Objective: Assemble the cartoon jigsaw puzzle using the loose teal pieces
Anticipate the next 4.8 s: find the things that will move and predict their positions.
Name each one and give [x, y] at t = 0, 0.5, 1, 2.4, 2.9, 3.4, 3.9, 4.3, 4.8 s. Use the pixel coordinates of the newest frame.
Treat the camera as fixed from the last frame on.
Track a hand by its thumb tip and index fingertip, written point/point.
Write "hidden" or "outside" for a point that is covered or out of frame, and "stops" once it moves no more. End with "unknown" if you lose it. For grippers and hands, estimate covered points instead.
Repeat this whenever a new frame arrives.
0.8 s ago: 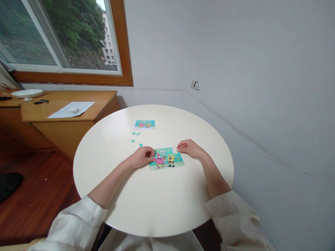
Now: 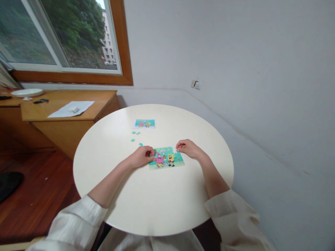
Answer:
teal jigsaw piece: [133, 140] [133, 140] [133, 140] [133, 140] [133, 140] [125, 150] [125, 148] [129, 148] [136, 147]
teal jigsaw piece: [138, 133] [138, 133] [138, 133] [139, 143] [139, 145] [139, 145] [139, 145] [139, 145] hidden
left hand: [155, 159]/[152, 158] [153, 152]/[150, 154] [116, 132]/[120, 134] [138, 141]/[138, 145] [133, 144]/[133, 144] [130, 150]/[131, 149] [129, 148]/[131, 147] [134, 146]/[136, 145] [142, 147]/[143, 146]
right hand: [176, 151]/[177, 150] [178, 144]/[180, 144] stops

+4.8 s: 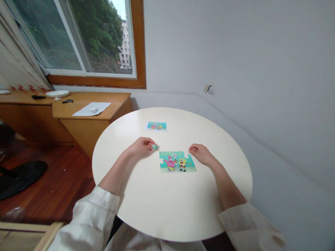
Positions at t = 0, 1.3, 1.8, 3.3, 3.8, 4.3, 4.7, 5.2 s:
teal jigsaw piece: [154, 146] [190, 146] [188, 151] stops
left hand: [154, 148]/[155, 148] [167, 153]/[161, 153] [166, 156]/[161, 155] [165, 159]/[163, 157] [165, 159]/[162, 158] [158, 144]/[156, 146] [146, 138]/[147, 140] [151, 149]/[151, 145]
right hand: [190, 151]/[190, 153] [189, 146]/[189, 145] [187, 150]/[187, 150] [188, 151]/[187, 152] [187, 152]/[189, 152] stops

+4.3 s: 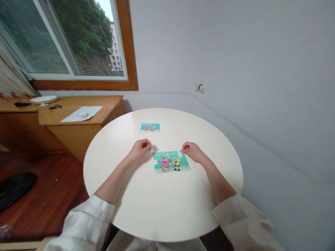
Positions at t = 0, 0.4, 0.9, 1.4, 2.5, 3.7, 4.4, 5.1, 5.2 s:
teal jigsaw piece: hidden [144, 148] [144, 147] [145, 147] [144, 143] [154, 150] stops
left hand: [152, 146]/[150, 148] [140, 141]/[141, 143] [145, 151]/[146, 148] [146, 151]/[146, 148] [146, 139]/[146, 142] [154, 151]/[155, 149] [156, 151]/[156, 149] [153, 149]/[152, 148] [153, 150]/[152, 149]

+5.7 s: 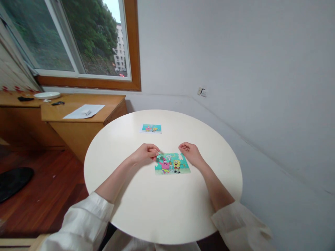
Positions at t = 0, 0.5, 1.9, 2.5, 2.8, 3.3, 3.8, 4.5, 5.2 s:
teal jigsaw piece: [159, 153] [163, 155] [180, 147] [180, 152] stops
left hand: [160, 155]/[159, 154] [166, 156]/[160, 154] [137, 135]/[131, 138] stops
right hand: [179, 149]/[179, 150] [164, 161]/[161, 156] [179, 148]/[178, 146] [180, 152]/[178, 151] [180, 153]/[178, 152] [180, 154]/[178, 153] [180, 154]/[178, 153] [181, 154]/[179, 153] [182, 156]/[179, 153]

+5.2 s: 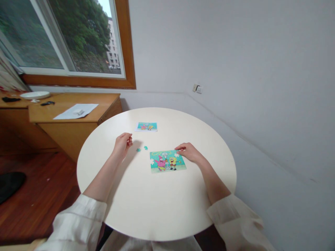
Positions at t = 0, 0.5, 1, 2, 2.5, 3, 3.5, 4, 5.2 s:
left hand: [133, 135]/[128, 139] [154, 143]/[155, 145] [176, 160]/[177, 155] [176, 161]/[177, 156] [175, 161]/[176, 154] [176, 162]/[177, 153] [175, 162]/[177, 153] [173, 159]/[176, 157] [175, 161]/[177, 155]

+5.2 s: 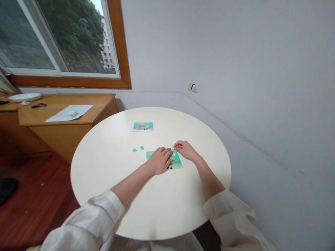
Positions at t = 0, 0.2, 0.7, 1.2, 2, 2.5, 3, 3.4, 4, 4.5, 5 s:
left hand: [172, 160]/[174, 154] [173, 160]/[174, 153] [170, 154]/[173, 147] [131, 141]/[133, 143] [135, 152]/[138, 149] [136, 153]/[138, 150] stops

